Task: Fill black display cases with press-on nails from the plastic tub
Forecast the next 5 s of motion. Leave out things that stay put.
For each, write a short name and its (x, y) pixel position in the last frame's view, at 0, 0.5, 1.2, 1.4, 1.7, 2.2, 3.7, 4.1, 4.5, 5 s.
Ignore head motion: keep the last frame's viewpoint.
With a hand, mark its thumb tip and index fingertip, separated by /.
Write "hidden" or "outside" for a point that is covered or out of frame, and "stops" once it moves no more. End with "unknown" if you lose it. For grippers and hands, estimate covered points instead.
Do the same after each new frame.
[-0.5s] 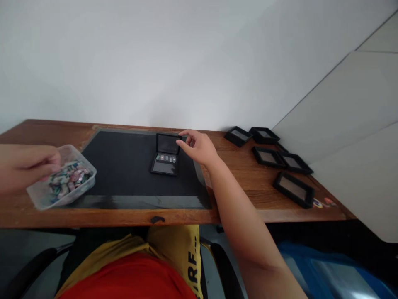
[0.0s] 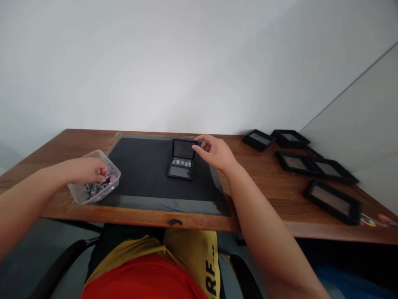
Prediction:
pink patterned press-on nail: hidden hidden (181, 160) (177, 162) (177, 160) (177, 162) (180, 171) (181, 172) (181, 173) (176, 173)
left hand: (105, 180)/(100, 177) (106, 158)/(102, 155) (182, 159)/(185, 162) (180, 160)/(182, 163) (178, 160)/(179, 156) (177, 161)/(177, 161) (172, 157)/(167, 155) (169, 156)/(166, 153) (169, 162)/(173, 160) (169, 170)/(176, 168)
right hand: (194, 147)/(195, 142) (196, 146)/(196, 142) (179, 162)/(183, 161) (177, 166)/(181, 164) (175, 163)/(179, 162) (174, 166)/(179, 163) (184, 172)/(181, 173) (188, 172)/(183, 174) (186, 174)/(183, 175) (185, 174)/(182, 174)

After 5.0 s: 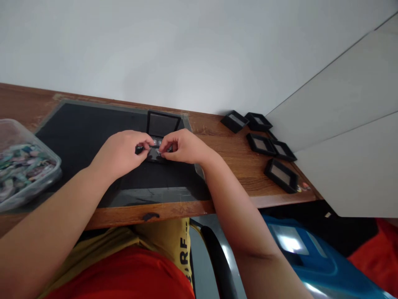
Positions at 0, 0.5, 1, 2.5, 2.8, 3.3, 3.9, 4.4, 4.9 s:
teal and white press-on nail: (139, 148) (139, 148) (141, 147) (145, 137) (153, 139) (157, 141) (162, 153) (164, 153) (155, 153)
left hand: (144, 150)/(153, 147) (132, 145)/(138, 138) (139, 146)/(138, 147) (142, 136)/(141, 137) (148, 136)/(148, 135) (154, 142)/(151, 140) (135, 140)/(132, 139) (123, 159)/(116, 164) (128, 154)/(121, 163)
right hand: (163, 154)/(160, 154) (160, 154)/(159, 147) (161, 152)/(159, 146) (157, 149)/(156, 142) (156, 143)/(154, 142) (158, 140)/(158, 142) (169, 152)/(168, 154) (167, 157)/(166, 152) (159, 156)/(158, 152)

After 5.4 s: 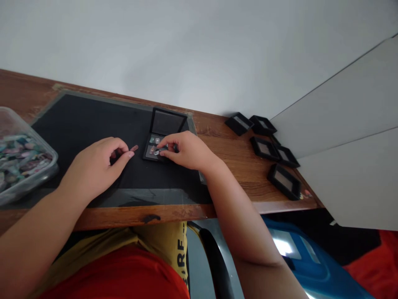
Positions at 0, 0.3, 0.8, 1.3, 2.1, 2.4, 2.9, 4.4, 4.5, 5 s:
brown press-on nail: (134, 149) (140, 150) (146, 153) (142, 150) (142, 156) (146, 162) (174, 151) (172, 154) (170, 153) (163, 154)
left hand: (131, 152)/(125, 158) (134, 152)/(134, 152) (140, 156)/(144, 157) (134, 151)/(140, 155) (137, 159)/(135, 170) (141, 164)/(136, 175) (139, 159)/(139, 155) (143, 167)/(141, 164) stops
right hand: (162, 153)/(158, 148) (158, 145)/(156, 142) (148, 152)/(143, 152) (144, 158)/(135, 147) (140, 171)/(130, 149) (145, 174)/(138, 159) (174, 160)/(170, 151) (174, 158)/(177, 160) (174, 158)/(178, 161) (166, 155)/(170, 158)

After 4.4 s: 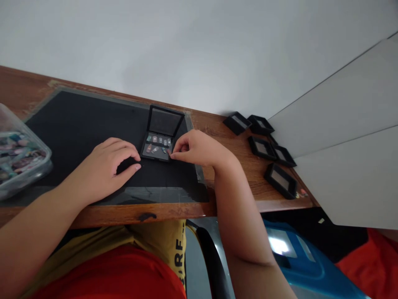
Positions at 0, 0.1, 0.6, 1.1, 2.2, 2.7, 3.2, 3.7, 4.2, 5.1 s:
brown press-on nail: (169, 152) (168, 151) (160, 152) (157, 152) (163, 150) (163, 150) hidden hidden hidden hidden
silver glitter press-on nail: hidden hidden hidden hidden hidden hidden (117, 142) (149, 138) (149, 139) (151, 142)
right hand: (172, 156)/(175, 158) (171, 156)/(175, 159) (163, 153)/(168, 157) (160, 152)/(164, 158) (205, 101)/(178, 128) (190, 106)/(178, 132) (151, 151)/(156, 127) (151, 146)/(146, 136) (153, 142)/(148, 141) (157, 139)/(152, 141)

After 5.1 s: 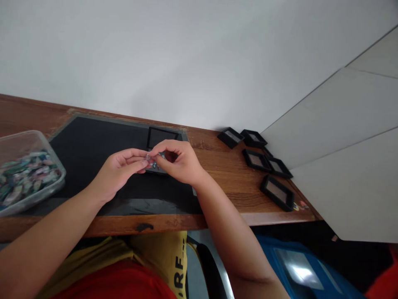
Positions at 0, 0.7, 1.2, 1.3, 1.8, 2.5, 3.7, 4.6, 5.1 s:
silver glitter press-on nail: (148, 157) (150, 156) (149, 155) (149, 154) (149, 155) (151, 155) (149, 154) (168, 165) (170, 163)
left hand: (152, 160)/(151, 155) (153, 162)/(150, 158) (151, 162)/(150, 157) (151, 162)/(149, 156) (152, 162)/(149, 157) (152, 161)/(150, 160) (151, 158)/(148, 159) (157, 166)/(154, 171) (161, 165)/(159, 171)
right hand: (153, 155)/(149, 156) (151, 156)/(154, 154) (151, 154)/(154, 151) (150, 153)/(154, 150) (148, 154)/(154, 151) (152, 153)/(154, 148) (152, 159)/(146, 148) (169, 173)/(165, 165) (170, 171)/(168, 161)

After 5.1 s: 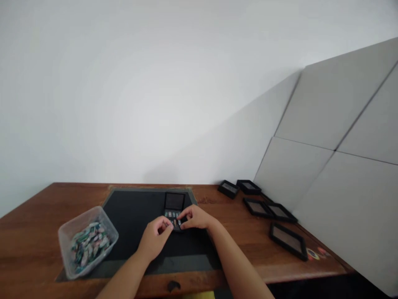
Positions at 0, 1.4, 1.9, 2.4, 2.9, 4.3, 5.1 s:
left hand: (173, 223)/(172, 229) (161, 222)/(161, 222) (160, 227)/(159, 222) (161, 228)/(162, 225) (161, 228)/(163, 223) (161, 229)/(160, 222) (161, 229)/(158, 220)
right hand: (180, 229)/(177, 221) (184, 202)/(192, 211) (178, 217)/(183, 216) (173, 226)/(177, 219) (168, 230)/(168, 222) (170, 230)/(173, 225) (179, 215)/(179, 216)

